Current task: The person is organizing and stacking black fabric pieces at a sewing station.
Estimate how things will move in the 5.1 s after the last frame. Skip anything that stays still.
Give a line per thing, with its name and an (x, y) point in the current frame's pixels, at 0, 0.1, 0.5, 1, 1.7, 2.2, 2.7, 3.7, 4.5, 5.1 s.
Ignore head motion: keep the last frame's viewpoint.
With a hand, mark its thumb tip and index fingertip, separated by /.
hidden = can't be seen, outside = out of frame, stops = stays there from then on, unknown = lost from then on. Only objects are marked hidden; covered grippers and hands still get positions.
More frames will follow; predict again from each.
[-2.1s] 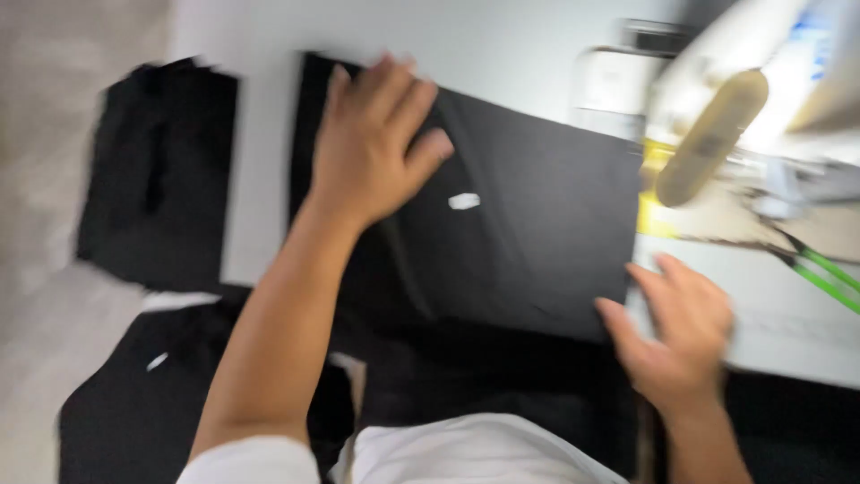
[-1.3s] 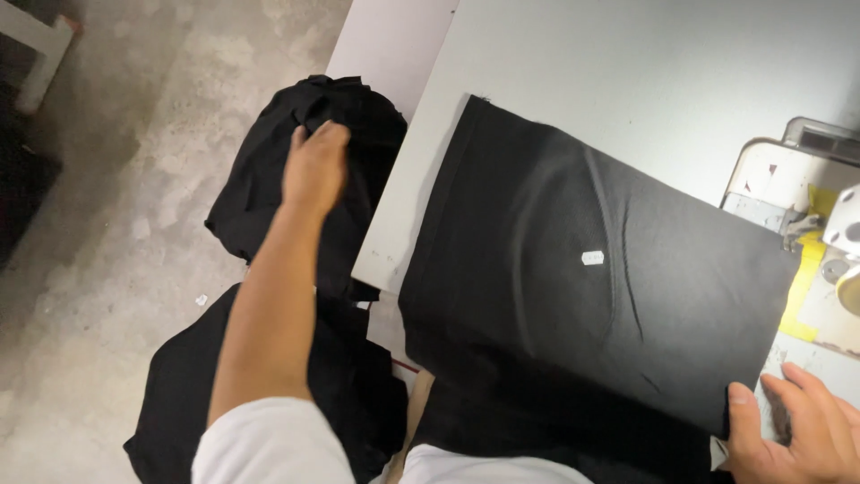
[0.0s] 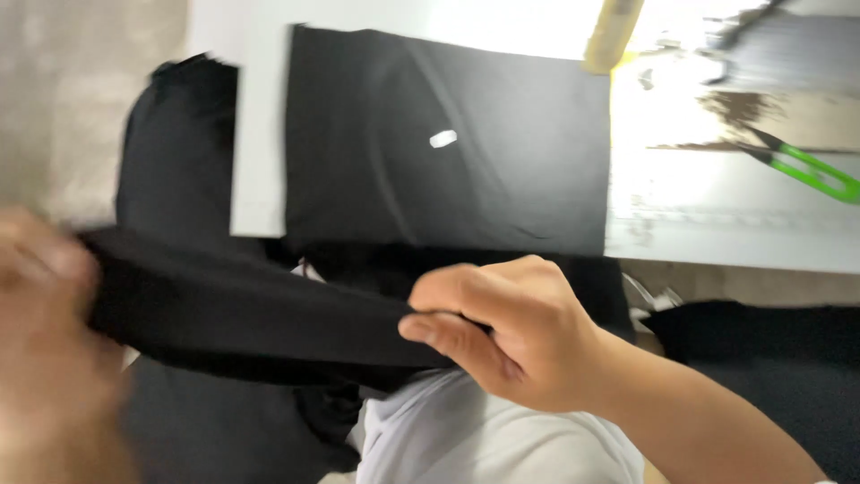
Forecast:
black fabric panel with white sticker: (446, 161) (446, 161) (446, 161) (446, 161) (446, 161) (446, 161) (446, 161) (321, 105) (332, 25) outside
plain black fabric panel: (262, 316) (286, 228) (478, 198) (494, 182) (475, 197) (477, 198) (474, 195) (458, 208) (453, 168) (445, 137)
right hand: (418, 324)/(427, 311) (465, 289)/(478, 268) (566, 283)/(578, 302) (571, 291)/(583, 306) (582, 290)/(595, 303) (567, 319)/(592, 327) (567, 304)/(596, 316) (559, 318)/(564, 308) (564, 276)/(580, 260) (581, 174)/(601, 154)

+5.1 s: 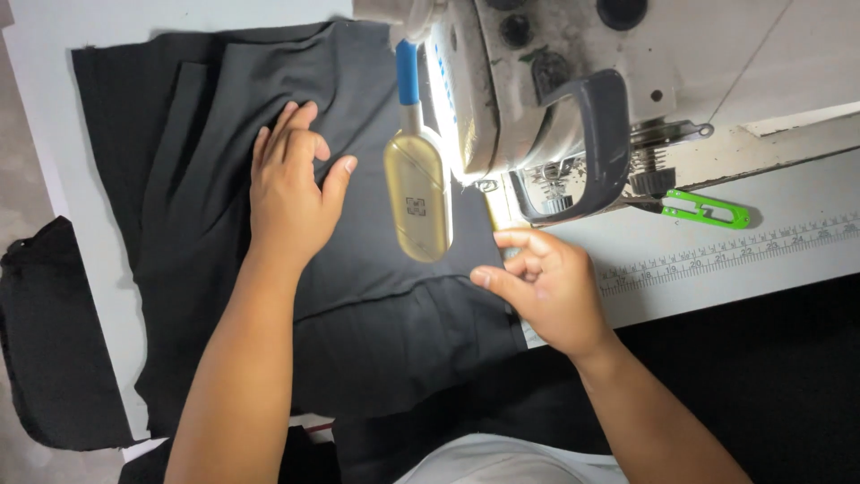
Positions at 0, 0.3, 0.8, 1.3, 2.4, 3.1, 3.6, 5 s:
black fabric panel with white sticker: (128, 155) (107, 122) (107, 120) hidden (102, 162) (103, 151) (116, 133) hidden
plain black fabric panel: (336, 255) (334, 224) (327, 225) (330, 253) (316, 258) (320, 252) (331, 246) (340, 263)
left hand: (352, 160)/(324, 161) (334, 119)/(309, 121) (237, 378)/(197, 388) (147, 415)/(157, 426) (207, 449)/(203, 418) (219, 406)/(229, 380) (192, 415)/(190, 393) (190, 395)/(184, 437)
right hand: (480, 274)/(494, 243) (468, 223)/(486, 193) (502, 382)/(520, 382) (506, 379)/(511, 383) (504, 399)/(511, 408) (455, 427)/(468, 421) (505, 425)/(549, 439) (507, 437)/(518, 436)

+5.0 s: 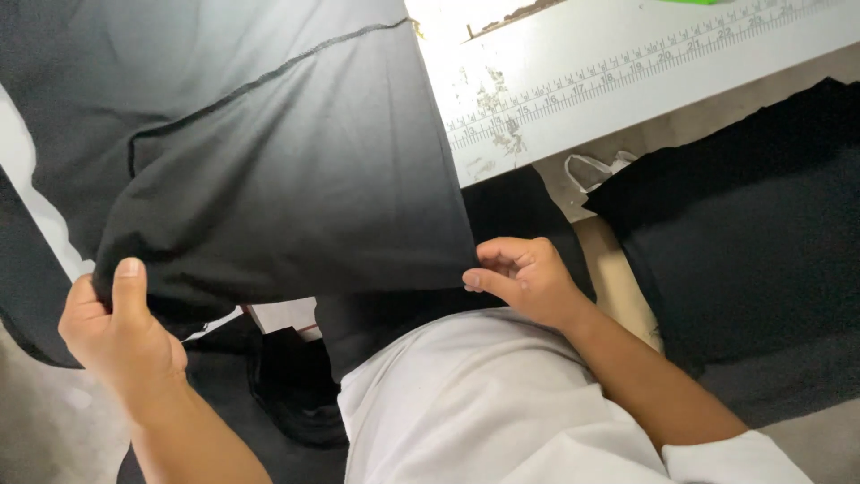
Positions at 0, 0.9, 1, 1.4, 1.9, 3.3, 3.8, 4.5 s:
plain black fabric panel: (269, 121) (246, 109) (255, 129) (252, 114) (220, 51) outside outside outside
left hand: (126, 267)/(127, 306) (131, 264)/(136, 311) (136, 265)/(137, 315) (140, 259)/(146, 306) (93, 178)/(88, 233) (347, 2)/outside outside outside
right hand: (467, 280)/(480, 279) (494, 284)/(498, 277) (495, 286)/(499, 281) (497, 293)/(501, 293) (471, 218)/(475, 210) (394, 32)/(395, 31) (389, 0)/outside (429, 89)/(439, 58)

